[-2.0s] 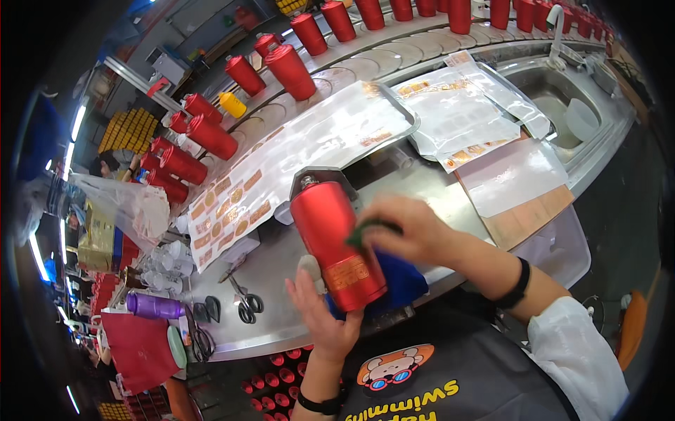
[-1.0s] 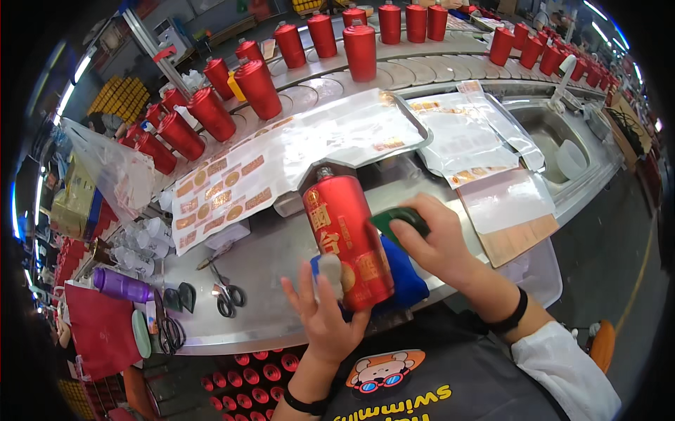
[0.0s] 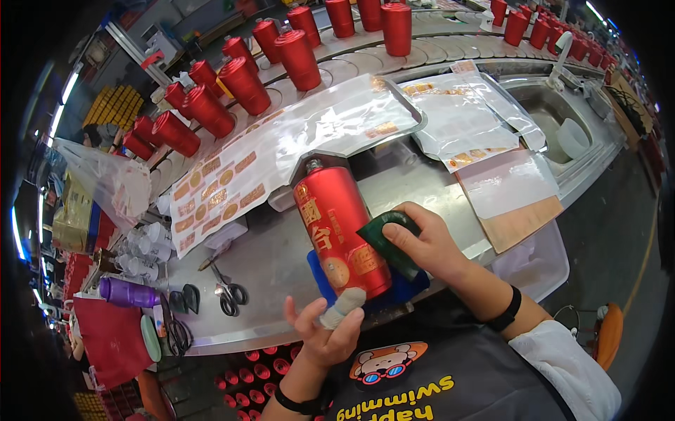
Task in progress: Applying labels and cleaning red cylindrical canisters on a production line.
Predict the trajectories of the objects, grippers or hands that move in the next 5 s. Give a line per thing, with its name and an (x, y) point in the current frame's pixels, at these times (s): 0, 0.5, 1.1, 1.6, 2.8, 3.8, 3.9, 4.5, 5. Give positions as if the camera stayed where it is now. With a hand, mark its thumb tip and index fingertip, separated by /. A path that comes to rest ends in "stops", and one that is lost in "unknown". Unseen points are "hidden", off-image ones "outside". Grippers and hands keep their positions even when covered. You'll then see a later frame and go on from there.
dark green scraper: (387, 239) (392, 238) (393, 234) (389, 230) (385, 272) (404, 268) (405, 267) hidden hidden
left hand: (354, 316)/(363, 314) (363, 296)/(359, 281) (373, 289)/(360, 268) (366, 298)/(335, 277) (368, 293)/(309, 264) (344, 281)/(304, 243) (342, 281)/(303, 242) (345, 304)/(335, 279) (331, 311)/(312, 288)
right hand: (385, 230)/(385, 225) (389, 230)/(392, 221) (389, 229)/(393, 219) (390, 237)/(392, 220) (384, 287)/(374, 276) (403, 265)/(404, 258) (403, 264)/(404, 257) (498, 201)/(482, 183) (494, 217)/(496, 206)

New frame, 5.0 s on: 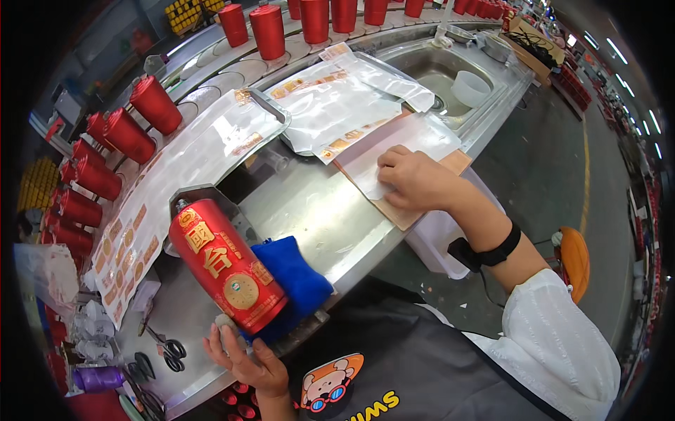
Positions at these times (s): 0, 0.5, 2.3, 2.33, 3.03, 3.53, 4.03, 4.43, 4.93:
dark green scraper: hidden hidden hidden hidden hidden (520, 201) (481, 234) hidden hidden
blank glossy backing sheet: (406, 145) (404, 147) (401, 151) (402, 150) (389, 141) (482, 183) (462, 222) (451, 224) (451, 224)
left hand: (253, 342)/(224, 326) (250, 339)/(221, 321) (347, 281)/(352, 263) (350, 267)/(354, 249) (365, 222)/(357, 200) (404, 131)/(402, 126) (383, 108)/(380, 103) (446, 137)/(437, 139) (343, 259)/(340, 260)
right hand: (392, 194)/(391, 182) (384, 197)/(385, 187) (453, 157)/(447, 142) (457, 158)/(452, 144) (450, 135)/(448, 133) (528, 186)/(524, 184) (482, 213)/(478, 217) (454, 204)/(448, 204) (418, 233)/(417, 226)

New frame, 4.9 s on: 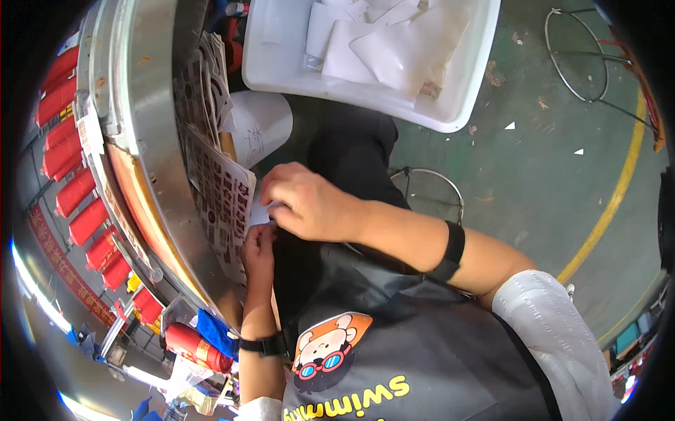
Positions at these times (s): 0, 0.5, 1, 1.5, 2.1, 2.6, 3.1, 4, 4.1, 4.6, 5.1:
left hand: (273, 232)/(275, 228) (265, 257)/(250, 251) (276, 278)/(257, 271) (304, 301)/(303, 299) (292, 281)/(285, 276) (268, 279)/(267, 270) (261, 289)/(259, 280) (241, 292)/(244, 284) (242, 290)/(245, 282) (238, 282)/(240, 277) (234, 288)/(235, 280)
right hand: (277, 212)/(269, 204) (282, 203)/(276, 198) (279, 201)/(271, 196) (276, 212)/(267, 208) (278, 362)/(260, 354) (245, 361)/(246, 361) (259, 362)/(247, 347) (258, 361)/(246, 347) unknown

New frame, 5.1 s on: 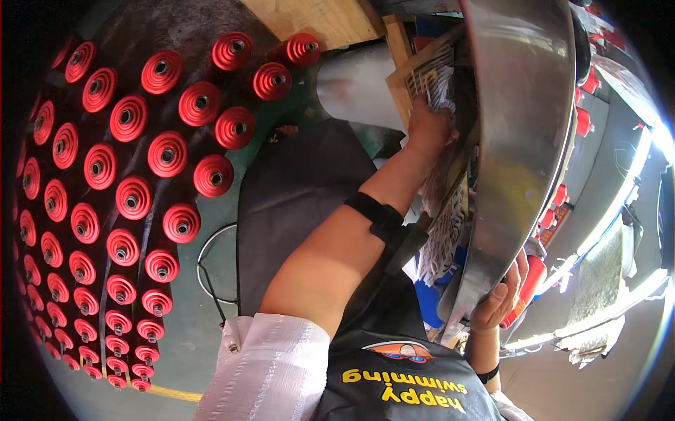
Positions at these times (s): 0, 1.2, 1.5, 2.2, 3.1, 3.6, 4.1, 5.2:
gold-striped decal sheets: hidden hidden (415, 122) (397, 122) (350, 189) (321, 274) (368, 292) (341, 292)
left hand: (445, 113)/(433, 99) (423, 94)/(415, 89) (401, 100)/(399, 95) (388, 91)/(385, 78) (290, 214)/(298, 189) (309, 386)/(285, 324) (324, 406)/(305, 361) (286, 378)/(297, 355)
right hand: (504, 289)/(507, 249) (500, 284)/(502, 249) (501, 279)/(501, 242) (380, 296)/(379, 285) (398, 208)/(386, 188) (370, 281)/(344, 256) (399, 285)/(373, 257) (385, 304)/(367, 292)

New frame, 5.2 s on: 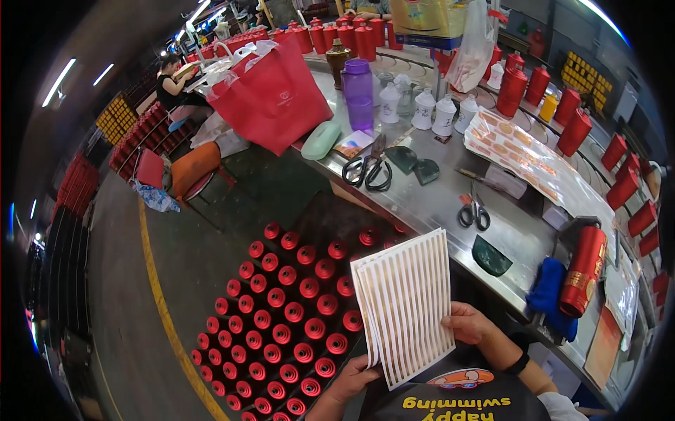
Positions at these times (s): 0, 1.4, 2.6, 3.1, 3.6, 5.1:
gold-striped decal sheets: (406, 305) (434, 292) (447, 279) (467, 284) (479, 286) (537, 277)
left hand: (376, 372)/(389, 357) (412, 363)/(420, 336) (427, 348)/(435, 322) (443, 352)/(436, 355) (471, 359)/(461, 353) (502, 300)/(509, 257)
right hand: (444, 320)/(430, 313) (450, 313)/(437, 299) (456, 305)/(442, 291) (464, 311)/(443, 292) (471, 312)/(460, 303) (542, 317)/(553, 289)

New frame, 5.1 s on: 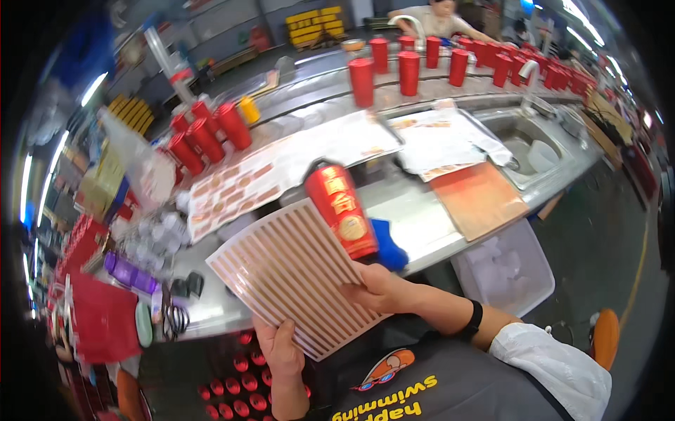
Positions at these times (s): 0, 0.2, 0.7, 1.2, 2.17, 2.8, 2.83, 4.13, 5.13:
dark green scraper: (265, 295) (265, 295) (265, 295) (265, 295) (265, 295) (265, 295) (265, 295) (265, 295) (246, 286)
gold-striped decal sheets: (298, 277) (346, 239) (540, 134) hidden hidden hidden hidden hidden hidden
white translucent cover sheet: (436, 142) (436, 142) (436, 142) (436, 142) (453, 126) (463, 113) (469, 113) hidden hidden
left hand: (289, 324)/(265, 290) (319, 286)/(298, 247) (304, 272)/(289, 246) (303, 278)/(306, 260) (306, 293)/(312, 284) (295, 289)/(303, 283) (294, 288)/(302, 282) (350, 282)/(311, 250) (245, 293)/(244, 288)
right hand: (342, 291)/(325, 264) (386, 255)/(364, 222) (549, 138)/(552, 130) (483, 131)/(484, 130) (468, 110)/(468, 113) (483, 118)/(479, 113) (489, 118)/(484, 113) (473, 184)/(469, 177) (399, 217)/(390, 208)

